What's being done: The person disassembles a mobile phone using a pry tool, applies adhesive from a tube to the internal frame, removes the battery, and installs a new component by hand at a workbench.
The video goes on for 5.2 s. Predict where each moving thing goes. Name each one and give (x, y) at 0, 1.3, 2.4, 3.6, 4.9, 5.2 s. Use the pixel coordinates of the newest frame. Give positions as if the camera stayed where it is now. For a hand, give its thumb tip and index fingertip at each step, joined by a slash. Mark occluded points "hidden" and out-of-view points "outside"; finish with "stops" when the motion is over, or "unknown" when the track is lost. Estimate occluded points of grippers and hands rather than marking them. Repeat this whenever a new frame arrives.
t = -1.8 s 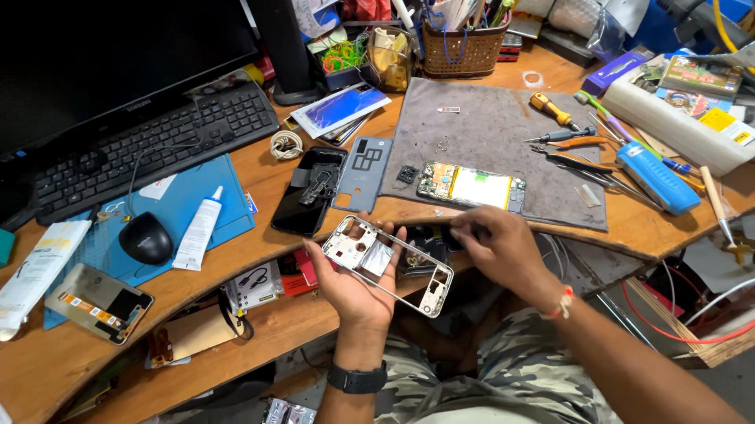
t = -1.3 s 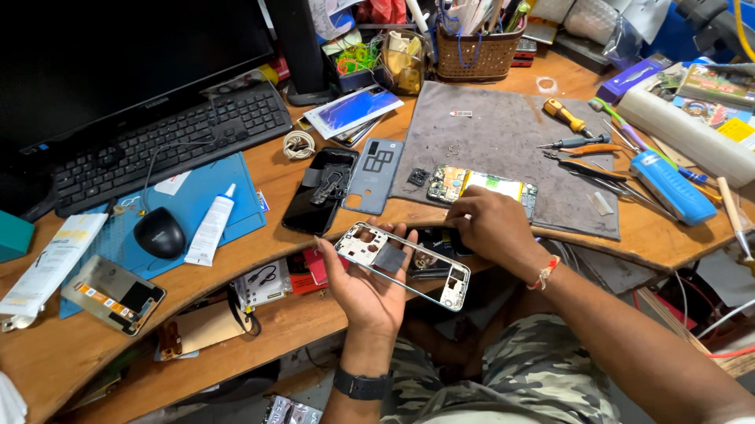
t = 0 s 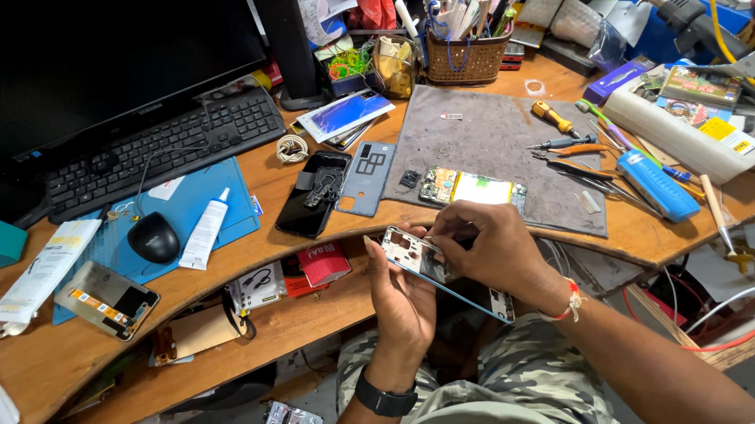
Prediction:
left hand: (364, 248)/(403, 227) (366, 240)/(412, 223) (389, 255)/(424, 230) (389, 256)/(428, 229) (381, 256)/(433, 229) (384, 259)/(440, 236)
right hand: (435, 244)/(438, 232) (517, 211)/(507, 206) (452, 248)/(455, 240) (447, 251)/(458, 249) (451, 249)/(458, 246) (451, 247)/(454, 241)

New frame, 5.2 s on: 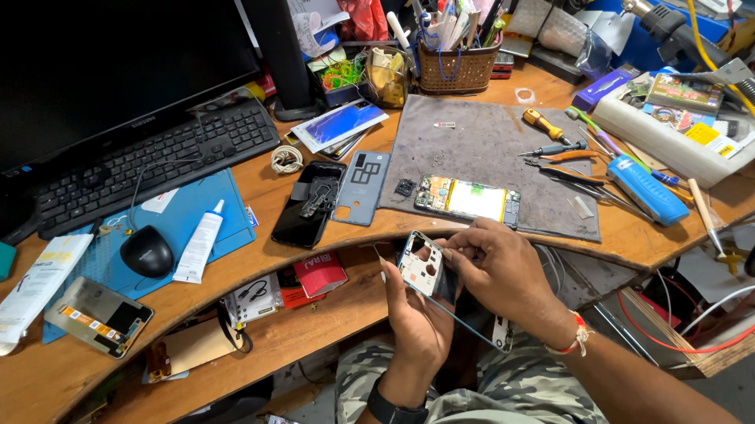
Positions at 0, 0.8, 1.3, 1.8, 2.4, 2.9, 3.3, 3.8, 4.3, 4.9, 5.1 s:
phone mid-frame with blue rim: (451, 294) (453, 295) (453, 294) (456, 295) (453, 295) (439, 278) (439, 276) (444, 277) stops
opened phone body with battery: (466, 200) (466, 200) (466, 200) (466, 200) (466, 200) (463, 197) (470, 203) (472, 207) (469, 216) (457, 243) (455, 247)
left hand: (380, 266)/(434, 243) (383, 267)/(437, 243) (383, 264)/(438, 243) (389, 265)/(437, 244) (376, 265)/(432, 256) (366, 252)/(419, 244) (365, 248)/(417, 243) (371, 247)/(423, 244) (372, 247)/(422, 244) (379, 244)/(413, 226) (380, 241)/(416, 225)
right hand: (446, 253)/(449, 248) (446, 252)/(450, 249) (450, 251)/(449, 245) (446, 250)/(458, 252) (472, 215)/(476, 175) (472, 226)/(475, 176) (471, 193)/(471, 192) (476, 188)/(469, 189) (476, 204)/(467, 200) (471, 243)/(466, 226) (470, 247)/(464, 231)

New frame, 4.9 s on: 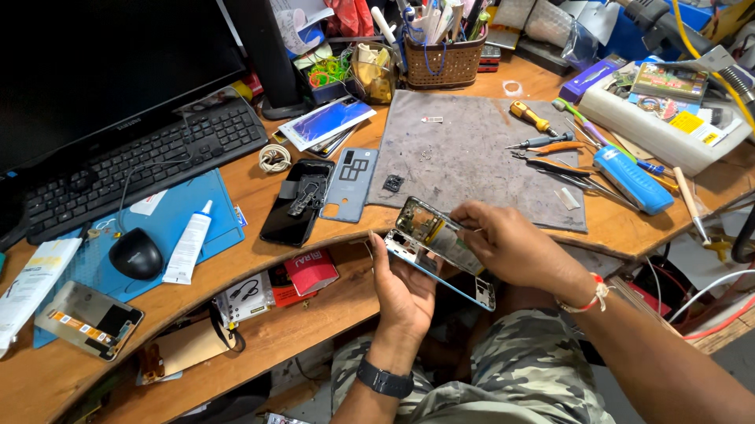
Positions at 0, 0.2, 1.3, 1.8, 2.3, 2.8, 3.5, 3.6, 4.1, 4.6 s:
phone mid-frame with blue rim: (439, 274) (439, 273) (435, 263) (435, 247) (462, 296) (466, 310) (477, 336) (480, 345) (486, 356) (491, 361)
opened phone body with battery: (444, 237) (441, 240) (438, 257) (437, 244) (464, 299) (469, 312) (478, 337) (482, 346) (488, 356) (495, 361)
left hand: (370, 239)/(405, 221) (371, 236)/(407, 220) (380, 234)/(419, 237) (392, 232)/(425, 234) (412, 257)/(428, 251) (420, 266)/(432, 264) (438, 285)/(452, 296) (442, 292)/(456, 303) (453, 304)/(467, 316) (465, 322)/(474, 331)
right hand: (462, 236)/(456, 220) (460, 240)/(454, 224) (444, 281)/(436, 249) (453, 263)/(442, 243) (482, 286)/(468, 274) (491, 294)/(474, 286) (498, 312)/(482, 301) (503, 303)/(485, 297) (498, 289)/(493, 306) (485, 297)/(476, 304)

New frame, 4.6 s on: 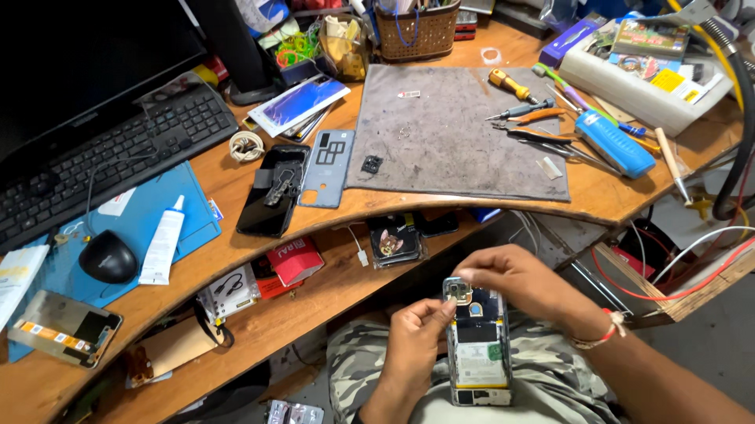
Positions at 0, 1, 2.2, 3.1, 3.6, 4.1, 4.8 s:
phone mid-frame with blue rim: (478, 340) (464, 335) (468, 128) (486, 136) (480, 142) (489, 121) (473, 129)
opened phone body with battery: (478, 343) (464, 338) (469, 130) (487, 138) (482, 144) (489, 123) (473, 132)
left hand: (450, 303)/(460, 311) (434, 308)/(440, 324) (430, 115)/(441, 127) (491, 120)/(487, 104) (499, 131)/(494, 125) (472, 115)/(470, 106) (474, 123)/(473, 117)
right hand: (469, 277)/(461, 284) (481, 300)/(476, 300) (514, 131)/(503, 130) (517, 136)/(514, 127) (518, 136)/(516, 135) (521, 114)/(527, 103) (499, 121)/(495, 111)

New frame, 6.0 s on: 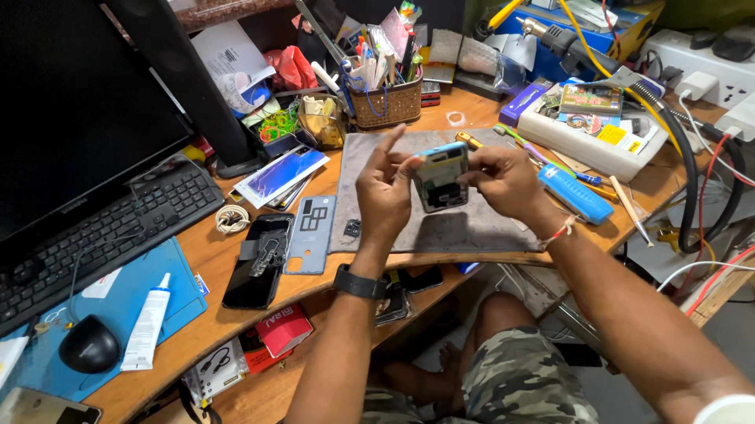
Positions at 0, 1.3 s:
phone mid-frame with blue rim: (441, 177) (453, 213)
opened phone body with battery: (441, 178) (453, 215)
left hand: (419, 160)/(406, 132) (450, 204)/(444, 202)
right hand: (461, 181)/(455, 171) (478, 204)/(472, 196)

